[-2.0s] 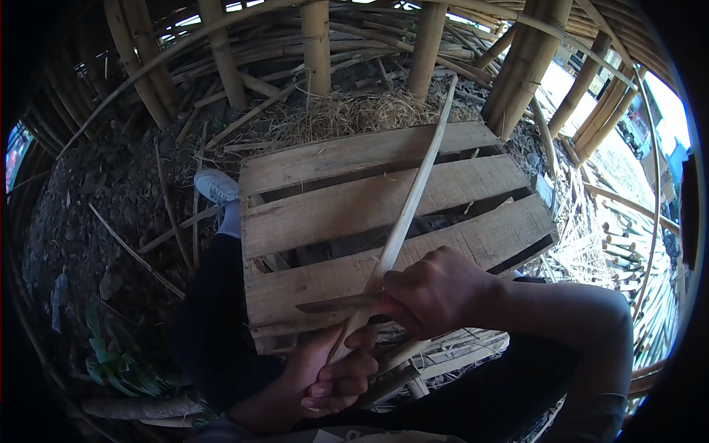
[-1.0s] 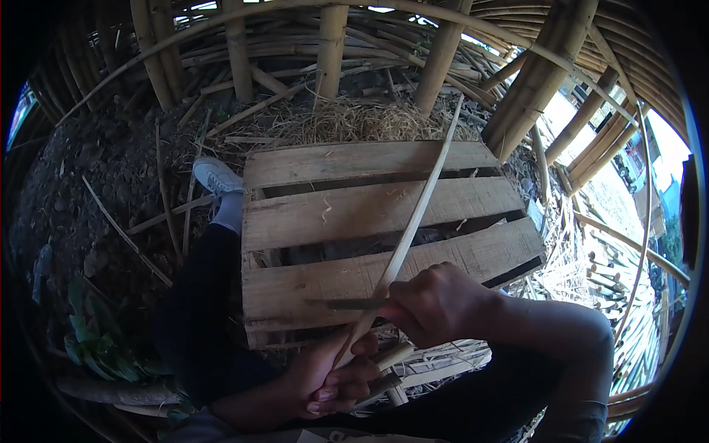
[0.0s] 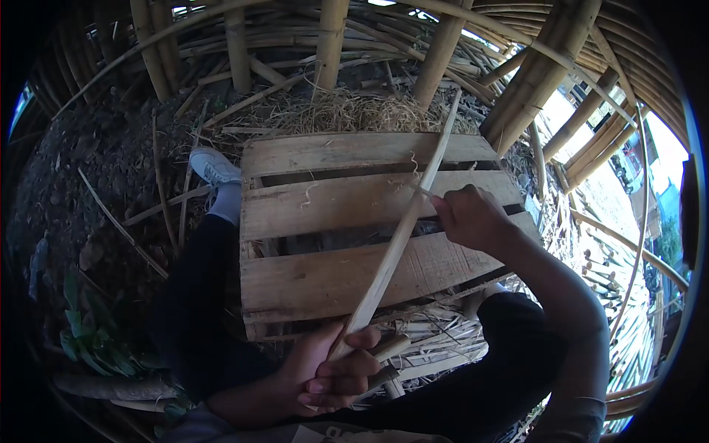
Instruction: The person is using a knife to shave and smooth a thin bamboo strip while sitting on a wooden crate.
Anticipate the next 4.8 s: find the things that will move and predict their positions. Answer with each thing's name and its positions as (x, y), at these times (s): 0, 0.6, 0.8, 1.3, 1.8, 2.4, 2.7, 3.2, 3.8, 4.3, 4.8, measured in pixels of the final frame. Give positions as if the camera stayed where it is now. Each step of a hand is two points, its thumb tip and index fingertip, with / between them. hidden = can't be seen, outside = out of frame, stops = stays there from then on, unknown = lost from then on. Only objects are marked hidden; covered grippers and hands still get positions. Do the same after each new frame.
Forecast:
thin pale bamboo strip: (403, 234) (399, 236) (401, 234) (412, 234) (397, 231) (311, 181) (279, 175) (266, 165) (276, 162) (276, 175) (322, 183)
knife with pink handle: (428, 194) (365, 275) (412, 217) (381, 306) (379, 250) (399, 211) (458, 165) (335, 209) (388, 126) (400, 189) (413, 178)
left hand: (349, 314)/(347, 343) (351, 315)/(345, 344) (351, 317)/(347, 347) (357, 319)/(366, 358) (332, 309)/(344, 347) (259, 282)/(277, 315) (228, 279)/(244, 311) (223, 272)/(238, 303) (232, 276)/(245, 304) (235, 280)/(247, 305) (263, 297)/(280, 328)
right hand: (422, 223)/(433, 224) (396, 273)/(411, 273) (418, 234)/(437, 242) (394, 292)/(419, 289) (404, 263)/(420, 262) (443, 228)/(416, 207) (478, 199)/(469, 167) (397, 216)/(364, 191) (422, 164)/(401, 132) (442, 212)/(421, 181) (437, 203)/(435, 184)

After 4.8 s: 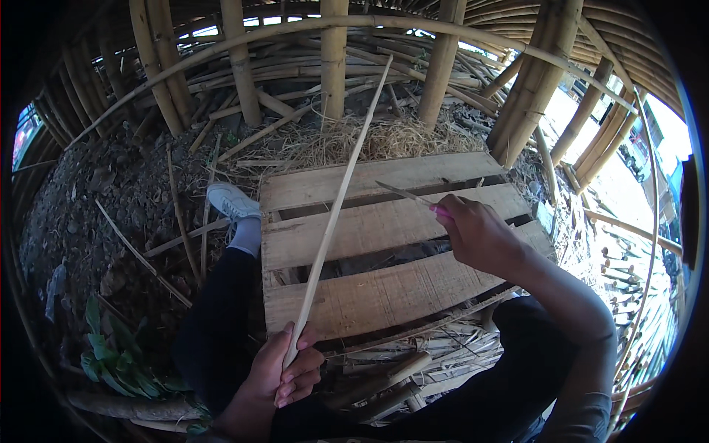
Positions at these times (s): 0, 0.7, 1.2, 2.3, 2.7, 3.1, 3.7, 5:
thin pale bamboo strip: (335, 214) (410, 246) (410, 245) (407, 250) (401, 249) (397, 259) (398, 253) (389, 257)
knife with pink handle: (421, 202) (437, 194) (395, 256) (396, 251) (404, 229) (391, 250) (409, 222) (377, 264)
left hand: (285, 321)/(301, 349) (341, 344)/(349, 374) (340, 339)/(346, 369) (333, 342)/(338, 371) (331, 339)/(337, 368) (330, 342)/(338, 373) (330, 342)/(338, 373) (324, 340)/(336, 372)
right hand: (445, 223)/(442, 206) (445, 194)/(459, 217) (414, 240)/(434, 254) (412, 240)/(428, 258) (413, 234)/(433, 260) (415, 243)/(433, 268) (410, 235)/(427, 259) (396, 258)/(421, 286)

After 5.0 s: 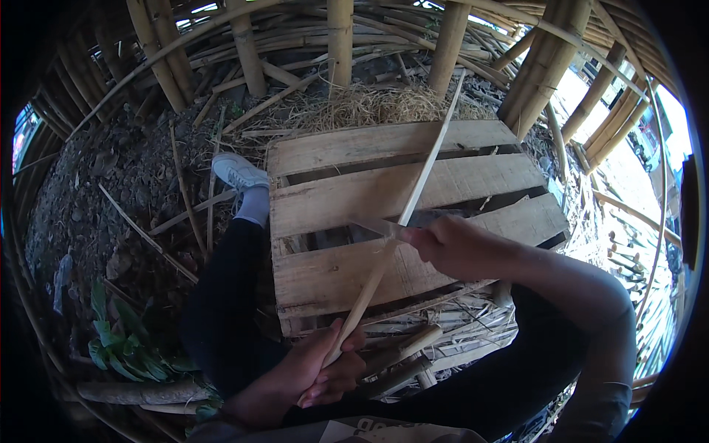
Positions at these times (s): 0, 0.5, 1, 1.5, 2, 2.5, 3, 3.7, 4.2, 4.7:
knife with pink handle: (390, 230) (395, 212) (386, 230) (385, 236) (380, 241) (413, 179) (384, 212) (358, 269) (490, 97) (396, 247)
left hand: (335, 312)/(349, 346) (334, 309)/(345, 343) (333, 308)/(344, 340) (331, 310)/(343, 342) (333, 311)/(348, 343) (335, 315)/(348, 346) (330, 311)/(344, 343) (336, 307)/(351, 339) (340, 311)/(354, 341) (349, 315)/(364, 344)
right hand: (410, 223)/(435, 254) (407, 213)/(424, 235) (409, 212)/(428, 243) (416, 200)/(426, 237) (418, 205)/(431, 236) (412, 200)/(424, 237) (396, 228)/(415, 260) (380, 282)/(396, 280) (479, 112)/(480, 135) (416, 249)/(407, 222)

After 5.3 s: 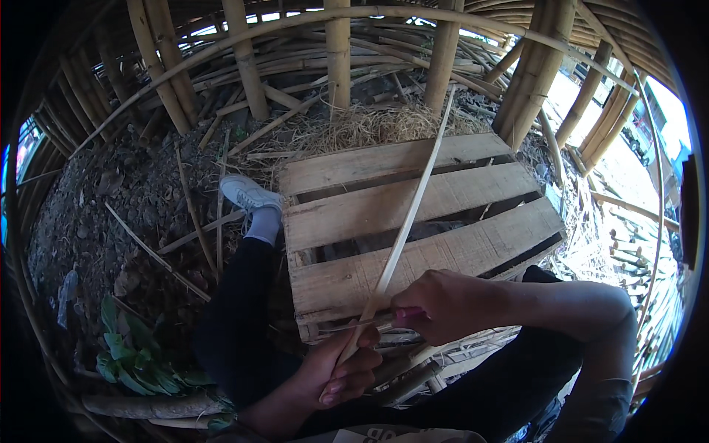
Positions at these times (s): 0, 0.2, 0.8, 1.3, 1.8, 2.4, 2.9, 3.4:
knife with pink handle: (379, 320) (371, 324) (362, 313) (359, 309) (380, 269) (382, 280) (365, 307) (384, 278)
right hand: (404, 322)/(411, 314) (403, 323)/(409, 314) (383, 325)/(393, 311) (379, 311)/(384, 302) (400, 260)/(429, 266) (397, 277)/(412, 286) (394, 276)/(419, 280) (403, 259)/(424, 262)

